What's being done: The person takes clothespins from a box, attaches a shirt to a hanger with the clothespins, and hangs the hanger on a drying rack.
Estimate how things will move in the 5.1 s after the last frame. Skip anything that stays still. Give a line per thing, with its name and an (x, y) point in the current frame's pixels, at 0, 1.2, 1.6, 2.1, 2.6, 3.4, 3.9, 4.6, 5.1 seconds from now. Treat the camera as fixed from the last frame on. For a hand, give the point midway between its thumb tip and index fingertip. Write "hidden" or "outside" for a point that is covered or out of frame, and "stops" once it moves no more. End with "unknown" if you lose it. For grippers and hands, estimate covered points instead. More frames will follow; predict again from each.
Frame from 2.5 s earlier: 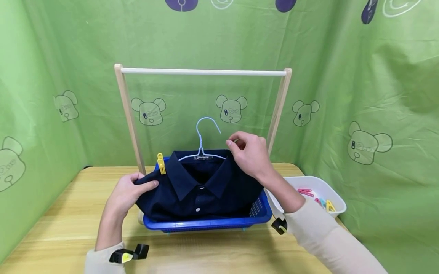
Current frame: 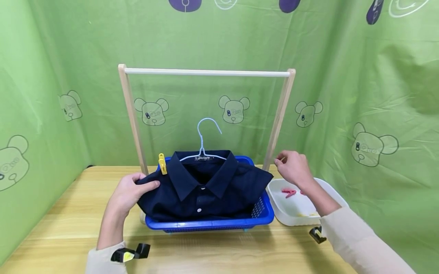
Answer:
right hand: (285, 160) (292, 174) (292, 178) (291, 183) (292, 186) (291, 193) (292, 194) (293, 197) (294, 198)

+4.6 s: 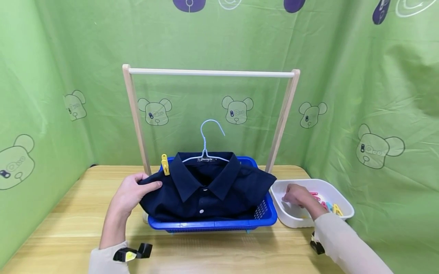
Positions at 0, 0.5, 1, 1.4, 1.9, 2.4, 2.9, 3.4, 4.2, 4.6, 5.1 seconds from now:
red clothespin: hidden hidden hidden (287, 199) (289, 197) (290, 197) (291, 197) (290, 197) (291, 192) (291, 190) (290, 188)
right hand: (296, 198) (297, 199) (297, 201) (297, 202) (299, 200) (302, 202) (305, 202) (305, 202) (302, 194) stops

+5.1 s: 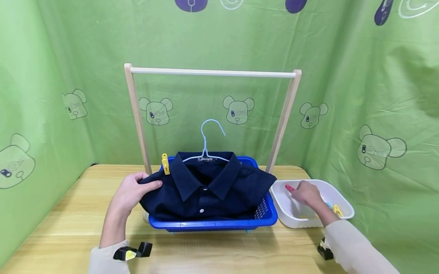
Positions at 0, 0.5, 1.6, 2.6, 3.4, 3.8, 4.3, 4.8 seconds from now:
red clothespin: (291, 189) (290, 184) (284, 169) (280, 162) (270, 156) (265, 155) (258, 156) (254, 159)
right hand: (303, 192) (303, 187) (298, 168) (294, 160) (284, 153) (280, 151) (274, 151) (271, 153)

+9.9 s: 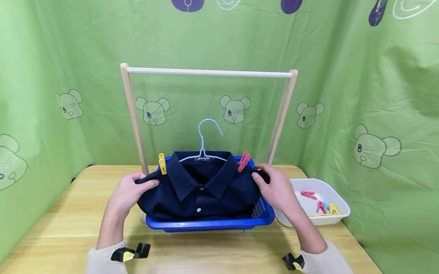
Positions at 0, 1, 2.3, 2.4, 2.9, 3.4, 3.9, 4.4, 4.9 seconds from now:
red clothespin: (244, 162) (244, 162) (251, 163) (251, 164) (255, 162) (256, 162) (255, 163) (253, 166) (249, 167)
right hand: (264, 169) (264, 170) (270, 173) (271, 172) (275, 170) (276, 171) (275, 174) (273, 177) (272, 176)

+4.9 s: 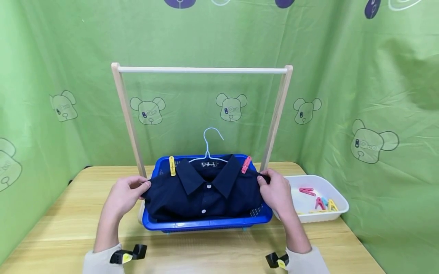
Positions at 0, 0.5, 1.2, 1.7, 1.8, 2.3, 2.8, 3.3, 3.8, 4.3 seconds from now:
left hand: (163, 182) (163, 183) (163, 184) (163, 182) (163, 181) (165, 178) (170, 179) (171, 179) (171, 179) (168, 176)

